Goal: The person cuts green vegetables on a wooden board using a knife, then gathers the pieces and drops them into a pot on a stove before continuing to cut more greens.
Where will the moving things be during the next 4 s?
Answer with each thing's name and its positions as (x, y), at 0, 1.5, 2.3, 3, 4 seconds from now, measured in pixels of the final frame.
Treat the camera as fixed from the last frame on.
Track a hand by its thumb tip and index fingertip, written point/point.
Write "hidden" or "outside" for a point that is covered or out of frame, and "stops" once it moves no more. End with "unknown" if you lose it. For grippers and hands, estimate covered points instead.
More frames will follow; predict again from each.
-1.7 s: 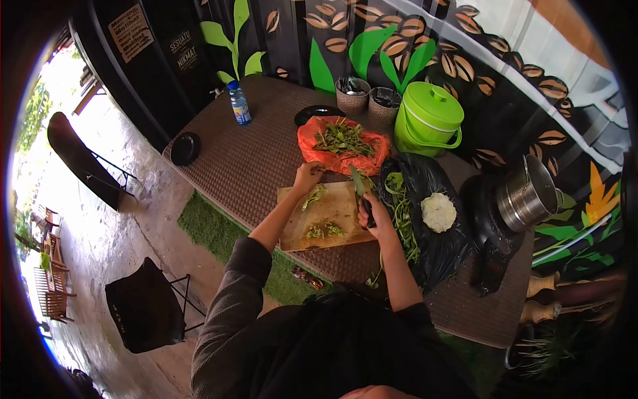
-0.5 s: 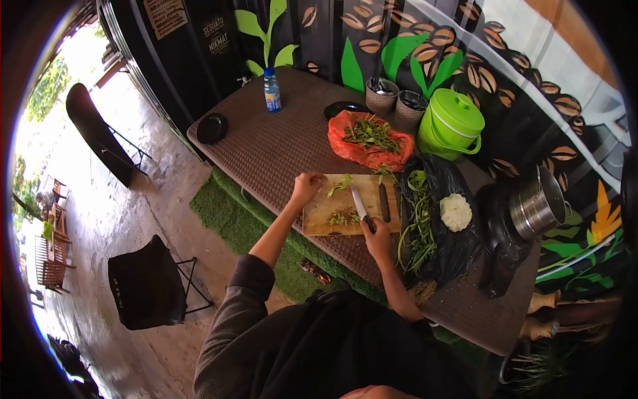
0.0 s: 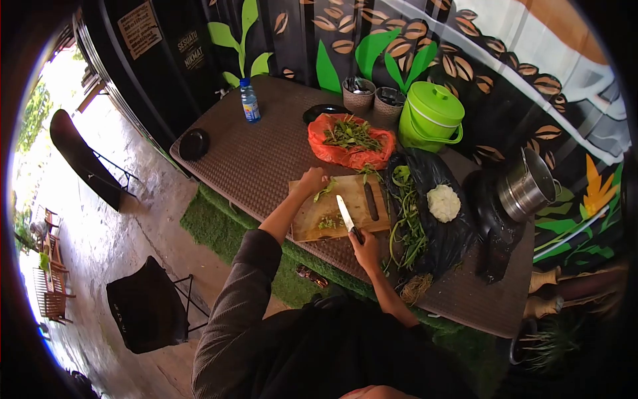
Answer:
small bunch of green vegetable pieces: (325, 190) (316, 188) (320, 188) (312, 154) (305, 183)
left hand: (326, 178)/(327, 175) (316, 173)/(312, 171) (316, 193)/(317, 194) (306, 150)/(308, 144) (295, 183)/(300, 181)
right hand: (350, 229)/(352, 237) (352, 232)/(355, 240) (355, 237)/(355, 239) (354, 237)/(356, 244) (350, 243)/(354, 250)

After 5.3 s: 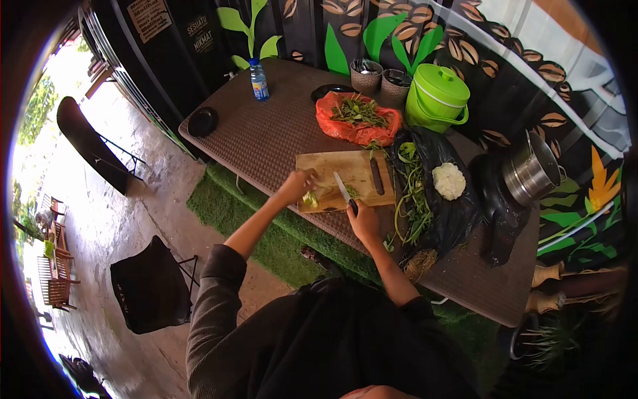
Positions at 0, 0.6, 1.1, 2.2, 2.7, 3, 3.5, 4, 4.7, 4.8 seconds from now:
kitchen knife with black handle: (345, 193) (340, 194) (337, 185) (331, 190) (330, 191) (330, 192) (329, 190) (325, 189) (325, 191) (324, 194)
small bunch of green vegetable pieces: (310, 197) (320, 196) stops
left hand: (316, 184)/(315, 176) (328, 196)/(327, 191) (327, 193)/(325, 181) (325, 194)/(323, 184) (327, 198)/(325, 192) (322, 197)/(323, 189) (321, 196)/(317, 188) (320, 196)/(317, 190) stops
right hand: (348, 204)/(354, 206) (342, 205)/(350, 203) (339, 201)/(347, 198) (333, 205)/(341, 201) (332, 211)/(340, 205) (331, 209)/(340, 201) (331, 206)/(339, 200) (327, 205)/(336, 199) (328, 213)/(336, 199) (326, 212)/(335, 202)

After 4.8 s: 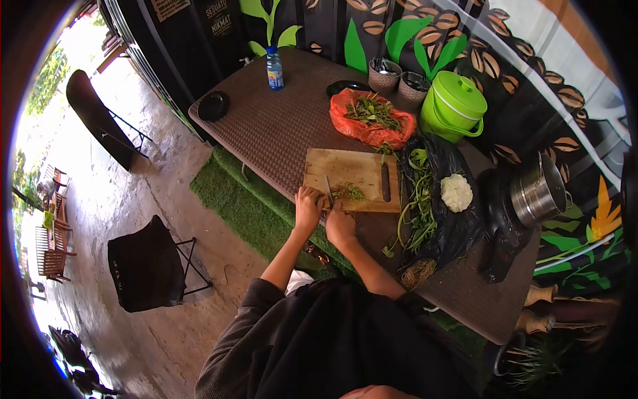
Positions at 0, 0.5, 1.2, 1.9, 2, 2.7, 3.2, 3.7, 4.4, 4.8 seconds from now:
small bunch of green vegetable pieces: (328, 197) (328, 196) (335, 194) (335, 193) (336, 193) (336, 193) (338, 193) (340, 192) (344, 193) (346, 192)

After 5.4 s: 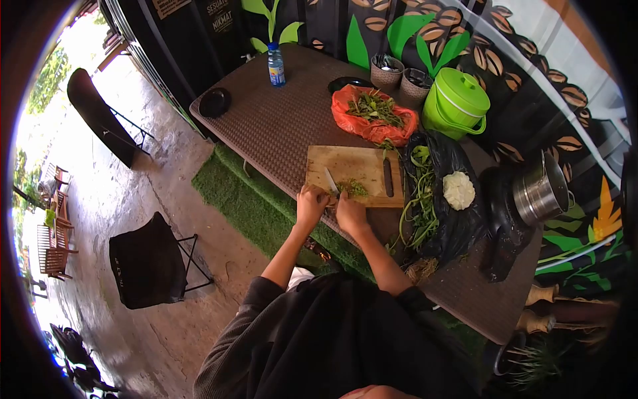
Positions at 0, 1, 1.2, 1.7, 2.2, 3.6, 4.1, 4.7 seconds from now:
kitchen knife with black handle: (332, 184) (330, 185) (330, 191) (330, 190) (340, 192) (347, 189) (347, 188) (385, 152)
small bunch of green vegetable pieces: (348, 189) (346, 189) (346, 189) (347, 189) (355, 187) (343, 189) (346, 189) (385, 151)
left hand: (327, 194)/(324, 191) (324, 194)/(322, 191) (325, 196)/(322, 193) (323, 196)/(320, 191) (328, 184)/(325, 178) (338, 194)/(342, 179) (341, 190)/(341, 178) (377, 154)/(375, 140)
right hand: (337, 199)/(345, 193) (332, 201)/(341, 196) (331, 208)/(340, 203) (332, 207)/(342, 199) (343, 201)/(343, 203) (351, 200)/(357, 212) (354, 196)/(354, 214) (392, 164)/(391, 184)

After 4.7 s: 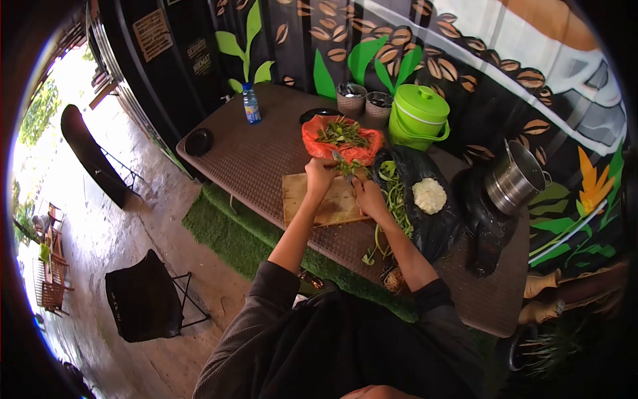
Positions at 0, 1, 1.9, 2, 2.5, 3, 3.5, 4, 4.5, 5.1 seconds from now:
kitchen knife with black handle: (346, 168) (538, 172) (548, 182) (543, 181) (543, 209) (547, 186) (531, 191) (448, 204) (386, 191) (375, 185)
small bunch of green vegetable pieces: (347, 168) (535, 165) hidden hidden hidden hidden hidden hidden hidden hidden
left hand: (340, 171)/(337, 159) (534, 164)/(536, 157) (528, 157)/(533, 159) (527, 161)/(531, 162) (522, 156)/(525, 159) (525, 156)/(529, 160) (517, 155)/(520, 154) (408, 145)/(408, 144) (325, 197)/(323, 191) (325, 204)/(320, 195)
right hand: (354, 178)/(357, 196) (543, 171)/(537, 184) (552, 192)/(550, 202) (547, 189)/(541, 198) (550, 220)/(544, 229) (555, 188)/(553, 199) (540, 199)/(535, 208) (456, 212)/(452, 222) (392, 204)/(395, 202) (378, 198)/(388, 199)

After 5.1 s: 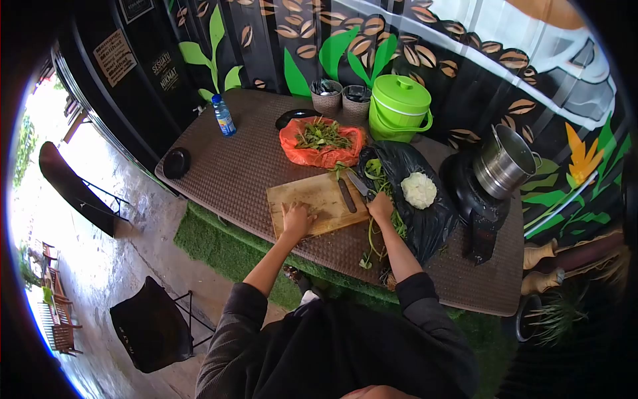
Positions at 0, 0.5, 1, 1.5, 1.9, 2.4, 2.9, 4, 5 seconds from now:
kitchen knife with black handle: (362, 187) (369, 174) (350, 175) (350, 185) (351, 189) (342, 188) (314, 206) (322, 198) (302, 182)
long leafy green stalk: (377, 199) (348, 173) (318, 180) (317, 187) (313, 195) (310, 208) (312, 211) (312, 208) (299, 204)
left hand: (314, 214)/(308, 205) (314, 213)/(309, 206) (306, 182)/(309, 179) (305, 178)/(304, 175) (304, 182)/(305, 180) (303, 197)/(299, 202) (306, 198)/(306, 202) (304, 200)/(303, 202) (285, 198)/(282, 193)
right hand: (367, 199)/(377, 199) (368, 196)/(377, 196) (351, 198)/(359, 198) (359, 201)/(367, 191) (357, 204)/(367, 193) (349, 199)/(354, 192) (322, 219)/(322, 210) (326, 205)/(325, 195) (310, 184)/(307, 178)

